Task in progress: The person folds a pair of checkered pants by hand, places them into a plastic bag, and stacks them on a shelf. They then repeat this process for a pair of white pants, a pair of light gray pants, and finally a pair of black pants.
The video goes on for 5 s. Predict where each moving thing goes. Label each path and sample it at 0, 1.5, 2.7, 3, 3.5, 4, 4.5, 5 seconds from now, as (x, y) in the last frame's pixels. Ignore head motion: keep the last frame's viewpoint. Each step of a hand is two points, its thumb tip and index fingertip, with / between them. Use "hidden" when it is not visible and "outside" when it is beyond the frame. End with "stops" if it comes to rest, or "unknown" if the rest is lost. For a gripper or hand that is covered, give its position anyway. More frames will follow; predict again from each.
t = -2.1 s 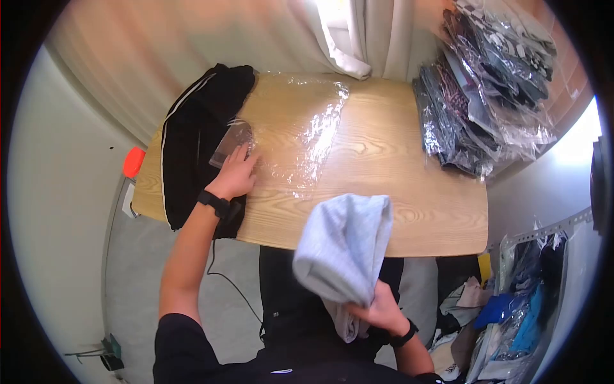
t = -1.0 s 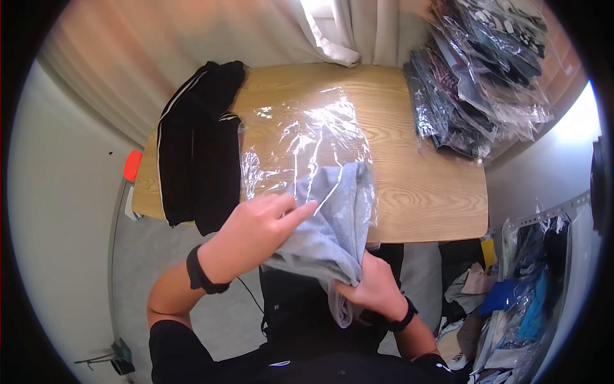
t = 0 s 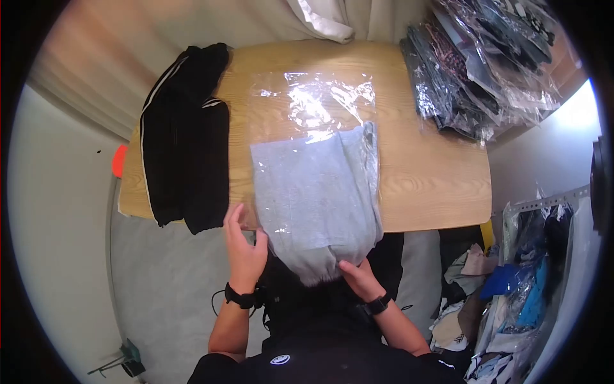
light gray pants: (317, 202) (309, 189) (298, 171) (303, 165) stops
clear plastic bag: (315, 158) (306, 157) (298, 167) (305, 165) stops
cream curtain panel: (173, 27) (173, 27) (173, 27) (173, 27) (198, 24) (245, 19) (233, 14) (241, 6)
left hand: (259, 226)/(244, 205) (327, 259)/(320, 233) (308, 148)/(316, 141) (323, 122)/(339, 124) (322, 121)/(337, 124) (319, 118)/(335, 124) stops
right hand: (341, 265)/(342, 243) (335, 234)/(318, 232) (345, 243)/(335, 219) (324, 65)/(320, 58) (341, 32)/(348, 28) (388, 34)/(393, 36) outside outside

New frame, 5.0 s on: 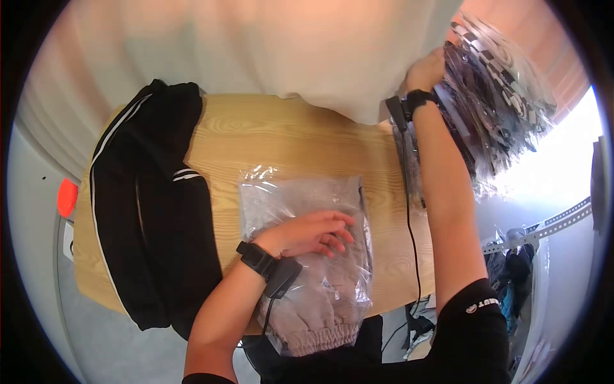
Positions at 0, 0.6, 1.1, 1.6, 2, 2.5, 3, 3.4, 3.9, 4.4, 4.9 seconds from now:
light gray pants: (309, 264) (309, 264) (309, 264) (309, 264) (309, 264) (309, 264) (307, 264) (310, 266) (312, 261) (331, 295) (364, 310)
clear plastic bag: (309, 261) (309, 261) (309, 261) (309, 261) (309, 261) (309, 261) (307, 265) (310, 267) (314, 264) (332, 296) (367, 310)
cream curtain panel: (249, 48) outside outside outside stops
left hand: (341, 224)/(351, 223) (339, 225)/(351, 224) (340, 225)/(352, 225) (341, 226)/(352, 224) (343, 228)/(352, 224) (340, 226)/(349, 217) (305, 338)/(270, 311) (298, 346)/(289, 330) (295, 338)/(291, 334) (361, 378)/(361, 362) outside/(401, 383)
right hand: (439, 48)/(428, 49) (400, 46)/(408, 51) (366, 77)/(382, 76) (354, 152)/(356, 139) (386, 292)/(384, 267) (377, 323)/(369, 308) (366, 329)/(361, 315) (361, 345)/(375, 315) (367, 336)/(371, 334) (410, 337)/(381, 324) (420, 335)/(414, 316)

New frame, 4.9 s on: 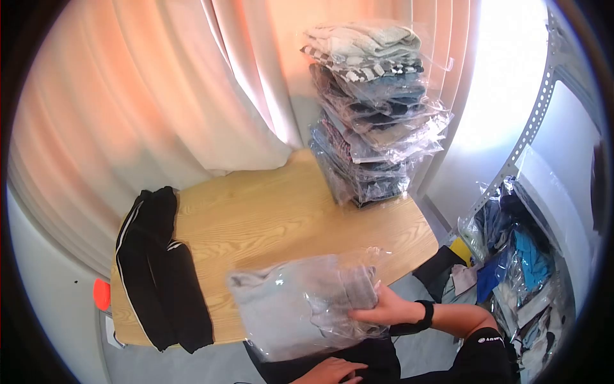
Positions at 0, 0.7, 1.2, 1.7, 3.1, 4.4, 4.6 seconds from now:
light gray pants: (302, 305) outside (346, 10) (343, 24) (345, 33) stops
clear plastic bag: (307, 305) outside (351, 10) (347, 23) (348, 33) stops
black pants with white stripes: (161, 267) (161, 267) (161, 267) (161, 267) (158, 268) (201, 271) (221, 261)
left hand: (356, 383)/(361, 372) (270, 310)/(262, 303) (269, 310)/(263, 306) (267, 310)/(263, 306) (173, 273)/(142, 276) (189, 343)/(190, 319) (171, 323)/(165, 308)
right hand: (353, 317)/(344, 301) outside (372, 7)/outside (383, 34)/(386, 20) (346, 295)/(344, 290) (249, 263)/(231, 245) (272, 255)/(268, 241)

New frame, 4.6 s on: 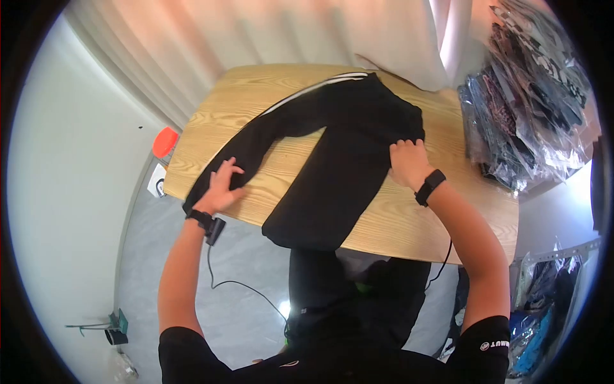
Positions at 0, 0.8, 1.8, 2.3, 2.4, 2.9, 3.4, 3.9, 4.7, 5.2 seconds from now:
black pants with white stripes: (331, 149) (381, 187) (369, 202) (405, 221) (401, 223) (392, 219) (383, 208) (395, 227) (394, 218) (406, 220)
left hand: (240, 191)/(241, 173) (315, 272)/(293, 247) (305, 255)/(295, 245) (240, 279)/(236, 276) (254, 262)/(240, 240) (260, 204)/(265, 175) (244, 159)/(238, 143) (230, 199)/(231, 184) (230, 186)/(223, 189) (233, 197)/(240, 185)
right hand: (394, 170)/(397, 154) (439, 227)/(448, 194) (459, 266)/(455, 250) (503, 260)/(506, 256) (509, 241)/(509, 236) (495, 228)/(504, 211) (488, 217)/(496, 205) (507, 220)/(512, 207) (507, 226)/(515, 218) (495, 233)/(490, 223)

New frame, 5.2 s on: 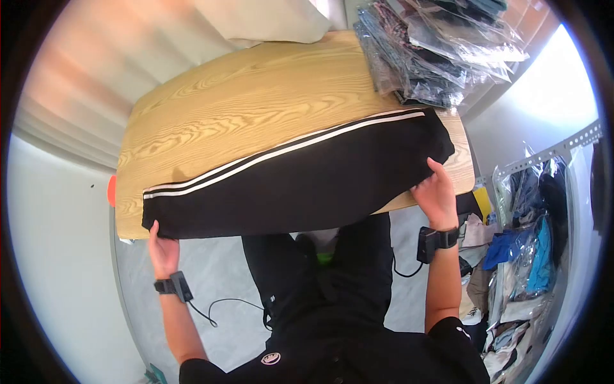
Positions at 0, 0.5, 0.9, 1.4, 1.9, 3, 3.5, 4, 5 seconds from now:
black pants with white stripes: (302, 184) (294, 179) (325, 173) (324, 175) (324, 174) (261, 180) (259, 181) (259, 175) (311, 178)
left hand: (154, 221)/(159, 208) (146, 201)/(149, 188) (310, 202)/(307, 163) (301, 190)/(299, 163) (294, 188)/(299, 153) (180, 210)/(196, 195) (213, 200)/(193, 178) (227, 193)/(220, 159) (257, 222)/(251, 218)
right hand: (431, 162)/(421, 152) (425, 157)/(410, 143) (414, 163)/(398, 147) (411, 166)/(397, 150) (411, 167)/(398, 149) (248, 227)/(225, 205) (266, 204)/(259, 167) (268, 194)/(262, 154) (431, 268)/(440, 258)

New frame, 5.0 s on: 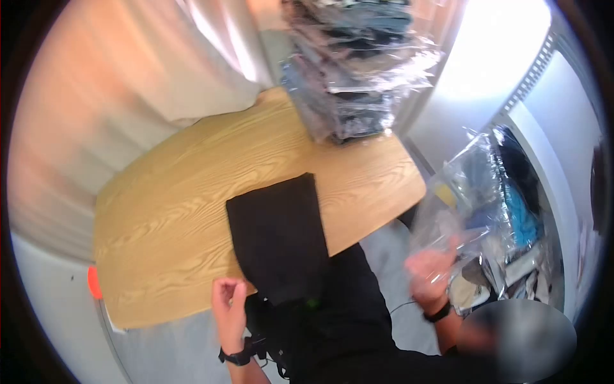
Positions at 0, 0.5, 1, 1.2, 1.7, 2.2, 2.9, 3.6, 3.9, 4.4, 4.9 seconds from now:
black pants with white stripes: (278, 235) (278, 235) (279, 253) (269, 289) (169, 315) (290, 285) (343, 250) (341, 285) (309, 303) (302, 302) (305, 269)
clear plastic bag: (462, 211) (252, 215) (272, 203) (291, 197) (264, 212) (265, 207) (265, 207) (272, 206) (279, 203) (272, 210) (277, 224)
left hand: (242, 286)/(237, 284) (274, 292)/(254, 288) (283, 290)/(257, 274) (244, 323)/(240, 305) (190, 377)/(179, 353) (293, 358)/(262, 297) (347, 301)/(336, 250) (275, 269)/(272, 262) (281, 267)/(284, 254) (280, 265)/(278, 262) (273, 265)/(269, 262)
right hand: (406, 275)/(411, 263) (265, 280)/(254, 279) (283, 259)/(267, 246) (302, 251)/(283, 241) (286, 286)/(265, 266) (315, 288)/(296, 266) (338, 285)/(328, 251) (366, 329)/(353, 290) (345, 340)/(318, 300) (338, 339)/(313, 299) (325, 310)/(323, 272)

